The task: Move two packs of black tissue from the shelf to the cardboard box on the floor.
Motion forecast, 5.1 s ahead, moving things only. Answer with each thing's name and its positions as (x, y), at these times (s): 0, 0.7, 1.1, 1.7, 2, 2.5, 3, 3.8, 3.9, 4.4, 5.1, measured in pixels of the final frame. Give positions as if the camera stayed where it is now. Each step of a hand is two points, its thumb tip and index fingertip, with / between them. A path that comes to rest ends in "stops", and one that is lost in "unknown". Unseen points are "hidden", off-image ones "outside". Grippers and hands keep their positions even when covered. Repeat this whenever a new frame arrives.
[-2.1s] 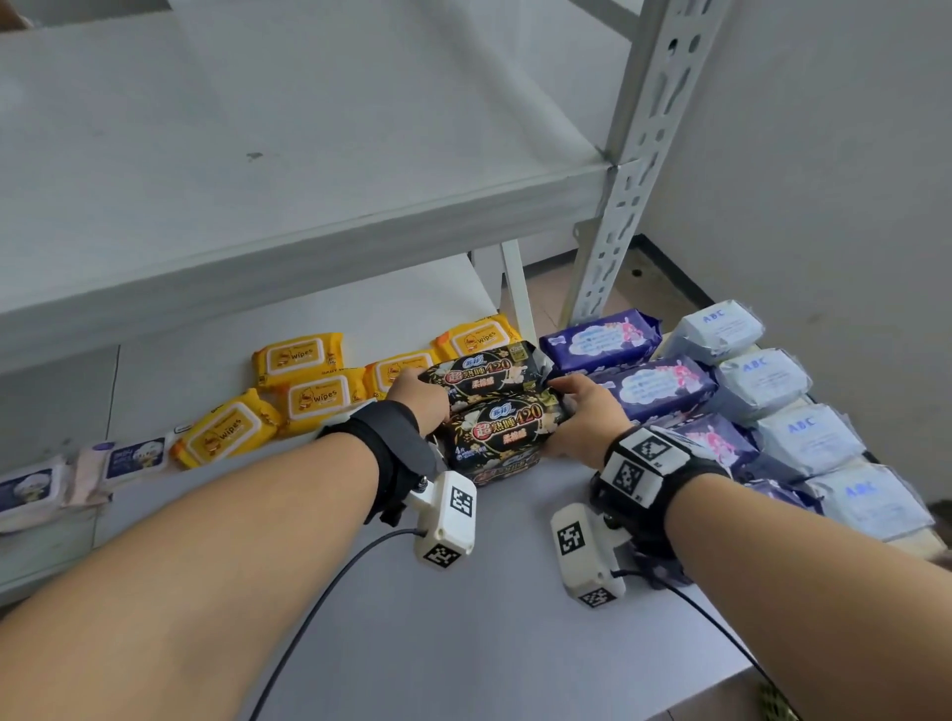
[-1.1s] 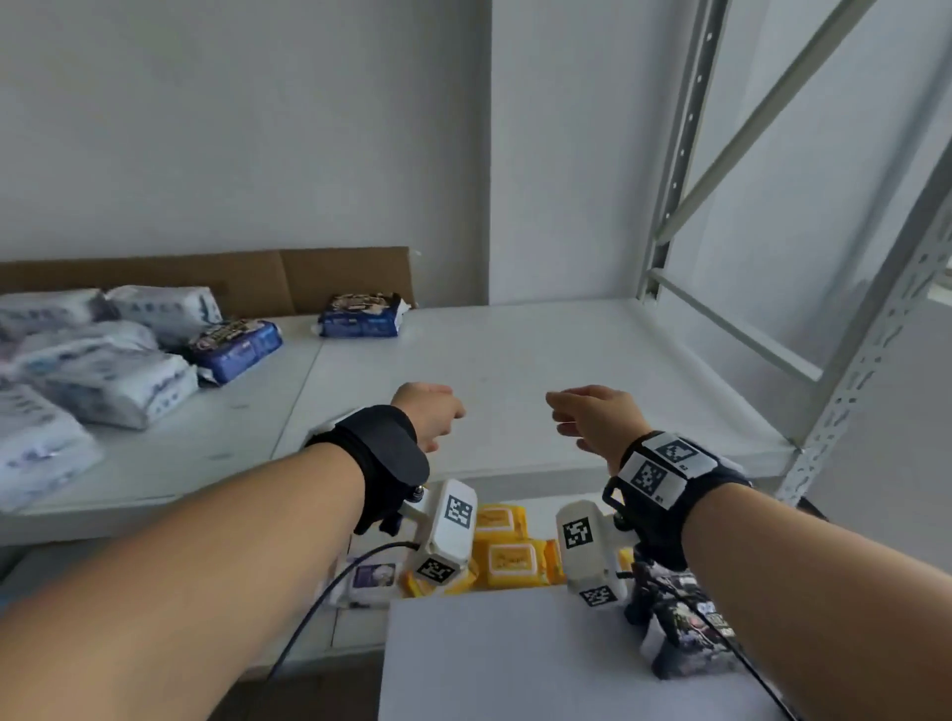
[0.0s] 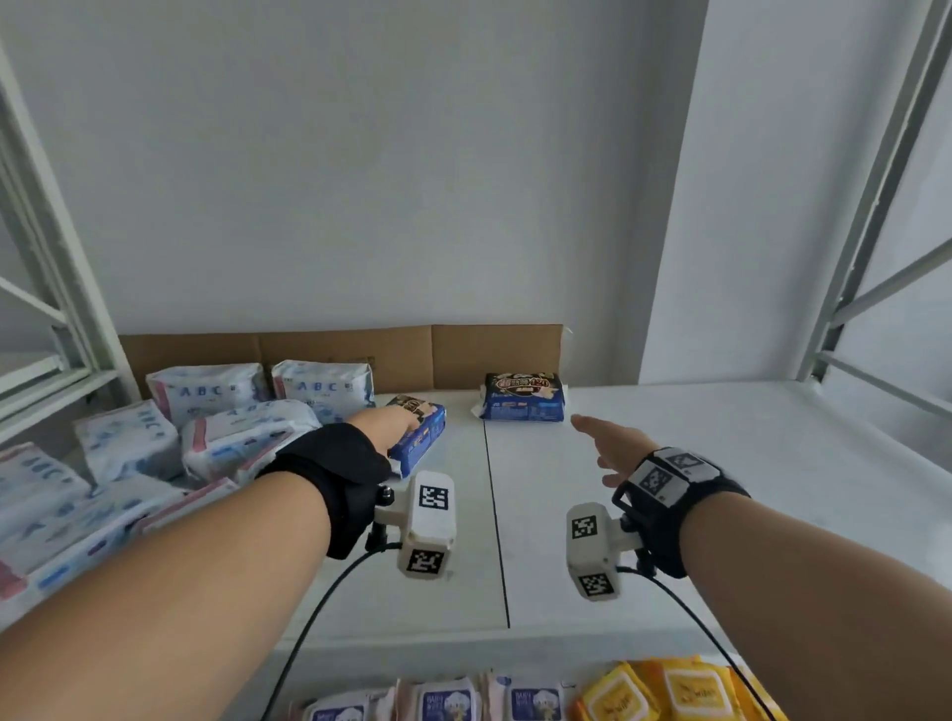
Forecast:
black tissue pack: (416, 428) (422, 405) (426, 415) (462, 414) (473, 410) (682, 517) (855, 598) outside outside outside outside
black tissue pack: (522, 395) (519, 394) (511, 395) (529, 399) (574, 379) (886, 508) outside outside outside outside outside
left hand: (422, 427)/(421, 428) (409, 409)/(404, 421) (401, 419)/(399, 426) (459, 424)/(440, 430) (472, 422)/(457, 427) (666, 488)/(646, 528) (832, 565)/(791, 569) outside outside outside outside
right hand: (567, 420)/(584, 448) (523, 379)/(542, 402) (513, 394)/(536, 404) (525, 409)/(544, 418) (575, 394)/(596, 397) (879, 512)/(855, 493) outside outside outside outside outside

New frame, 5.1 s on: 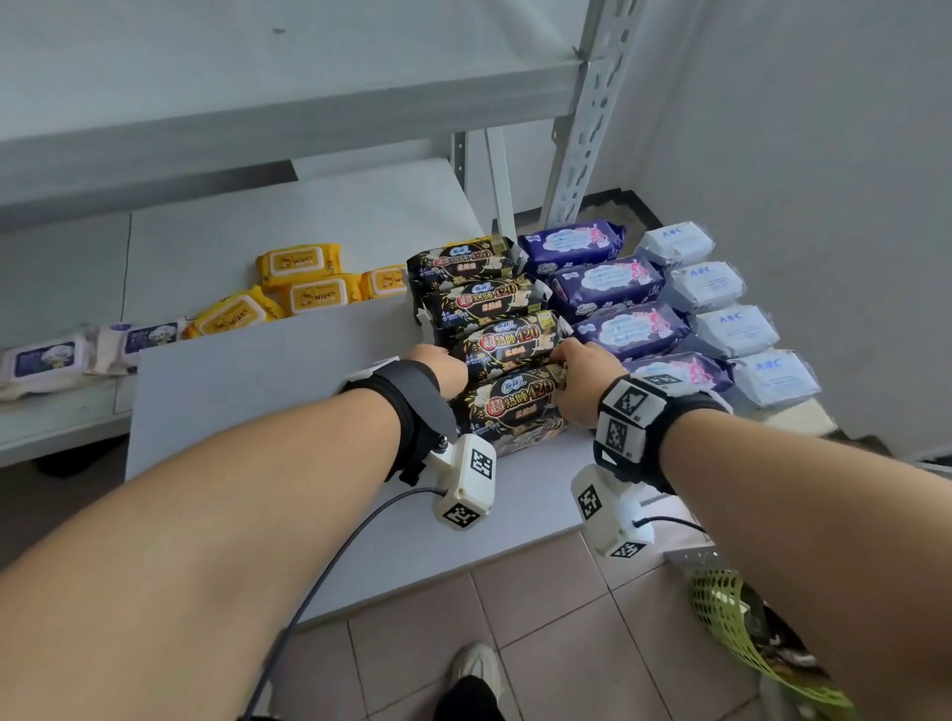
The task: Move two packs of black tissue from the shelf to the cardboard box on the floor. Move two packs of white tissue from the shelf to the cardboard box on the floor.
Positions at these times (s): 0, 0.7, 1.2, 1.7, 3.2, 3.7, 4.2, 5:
black tissue pack: (506, 342) (507, 382) stops
black tissue pack: (515, 404) (505, 422) stops
left hand: (452, 376)/(454, 371) outside outside outside outside outside outside outside
right hand: (557, 394)/(554, 357) outside/(39, 61) outside outside outside outside outside outside

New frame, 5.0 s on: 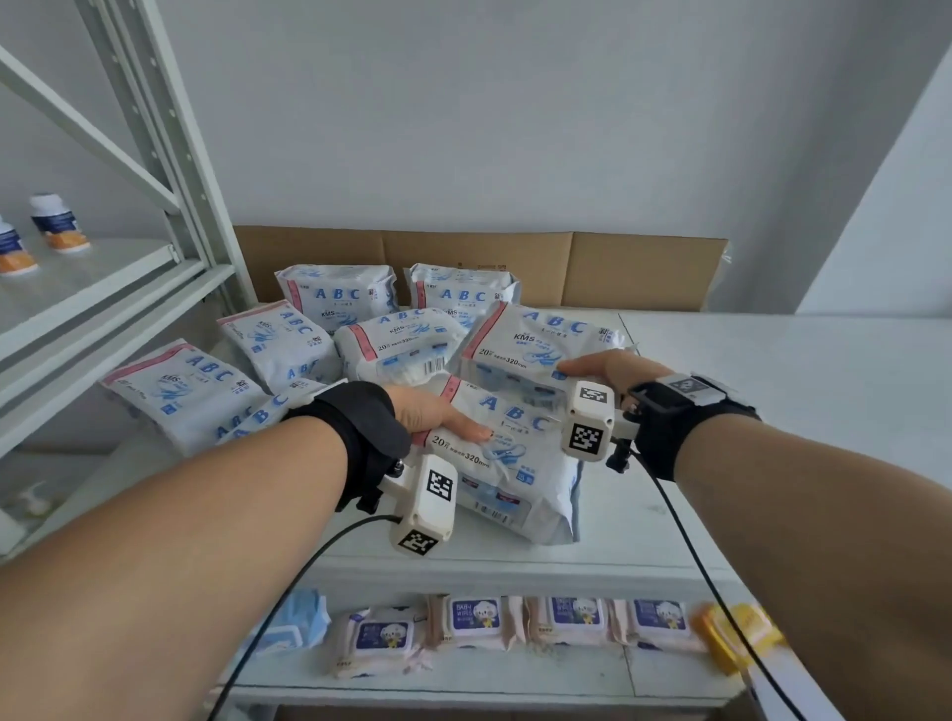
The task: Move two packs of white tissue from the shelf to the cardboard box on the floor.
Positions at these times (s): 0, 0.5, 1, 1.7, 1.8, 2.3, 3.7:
white ABC tissue pack: (503, 453) (672, 446) outside outside (937, 716) (874, 709) outside
white ABC tissue pack: (538, 349) (861, 362) outside outside outside outside outside
left hand: (486, 438)/(482, 441) (669, 415)/(634, 426) outside (950, 709)/(875, 702) (937, 701)/(850, 692) outside/(802, 680) outside/(827, 701)
right hand: (553, 379)/(560, 375) (877, 414)/(865, 391) outside outside outside outside outside

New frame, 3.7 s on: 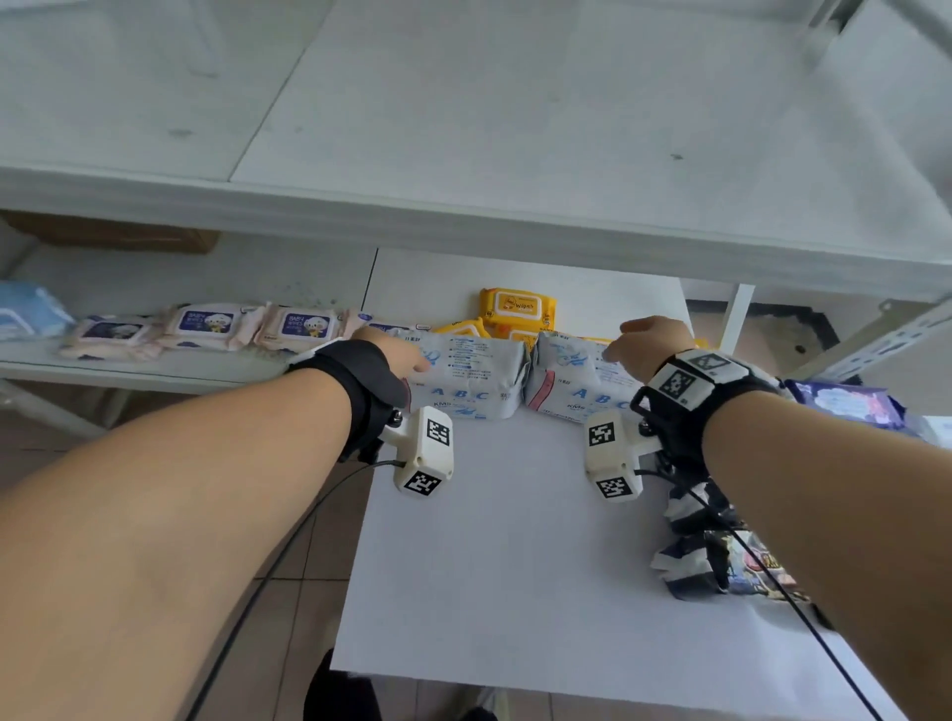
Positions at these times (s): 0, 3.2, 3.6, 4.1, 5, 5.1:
left hand: (430, 366)/(401, 357) outside outside outside outside outside
right hand: (608, 356)/(617, 332) outside outside outside/(18, 36) outside outside

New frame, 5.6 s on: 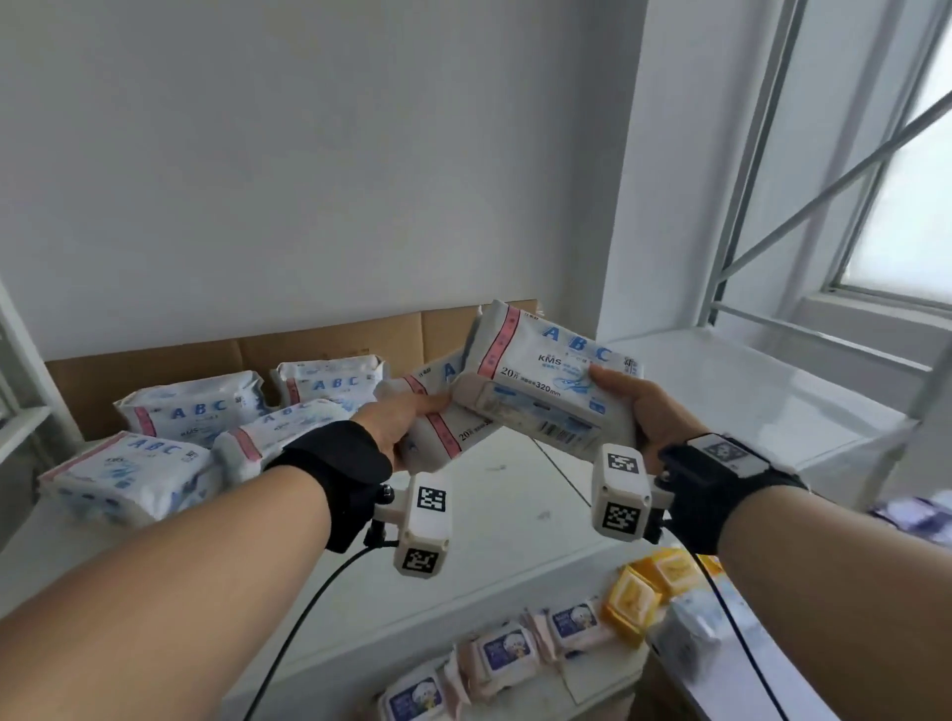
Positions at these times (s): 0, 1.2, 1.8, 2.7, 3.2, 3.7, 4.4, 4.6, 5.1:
white ABC tissue pack: (439, 412) (765, 517) (751, 630) (711, 671) (721, 662) (730, 653) (730, 653) hidden hidden
white ABC tissue pack: (547, 379) outside (940, 579) (844, 623) (842, 620) (877, 623) hidden hidden hidden
left hand: (456, 401)/(446, 406) (832, 525)/(770, 510) (829, 668)/(754, 647) (758, 720)/(704, 690) unknown
right hand: (580, 375)/(569, 384) outside outside/(951, 550) (897, 619)/(866, 579) (890, 610)/(864, 583) (857, 559)/(835, 541) (615, 477)/(620, 493) (521, 469)/(534, 487) (389, 421)/(417, 426)

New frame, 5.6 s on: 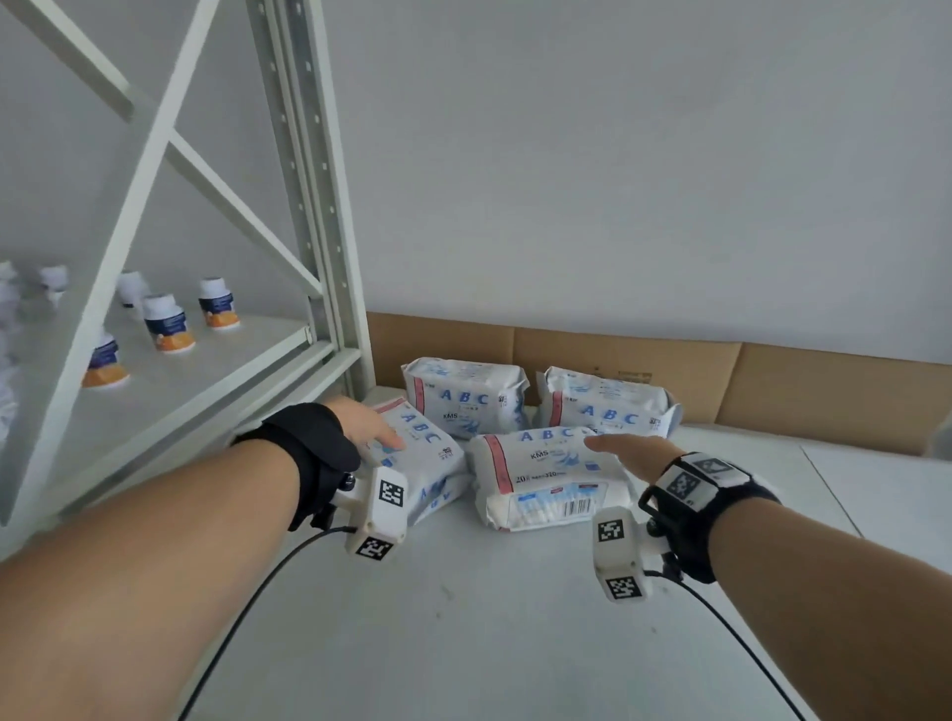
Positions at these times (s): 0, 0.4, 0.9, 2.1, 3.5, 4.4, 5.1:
white ABC tissue pack: (416, 453) (419, 459) (424, 469) (815, 695) hidden outside hidden
white ABC tissue pack: (547, 476) (541, 477) (550, 485) outside hidden hidden hidden
left hand: (404, 448)/(379, 437) (405, 441)/(391, 433) (418, 447)/(414, 451) (856, 711)/(738, 667) unknown
right hand: (582, 448)/(609, 453) (556, 452)/(588, 463) (576, 483)/(587, 479) outside unknown

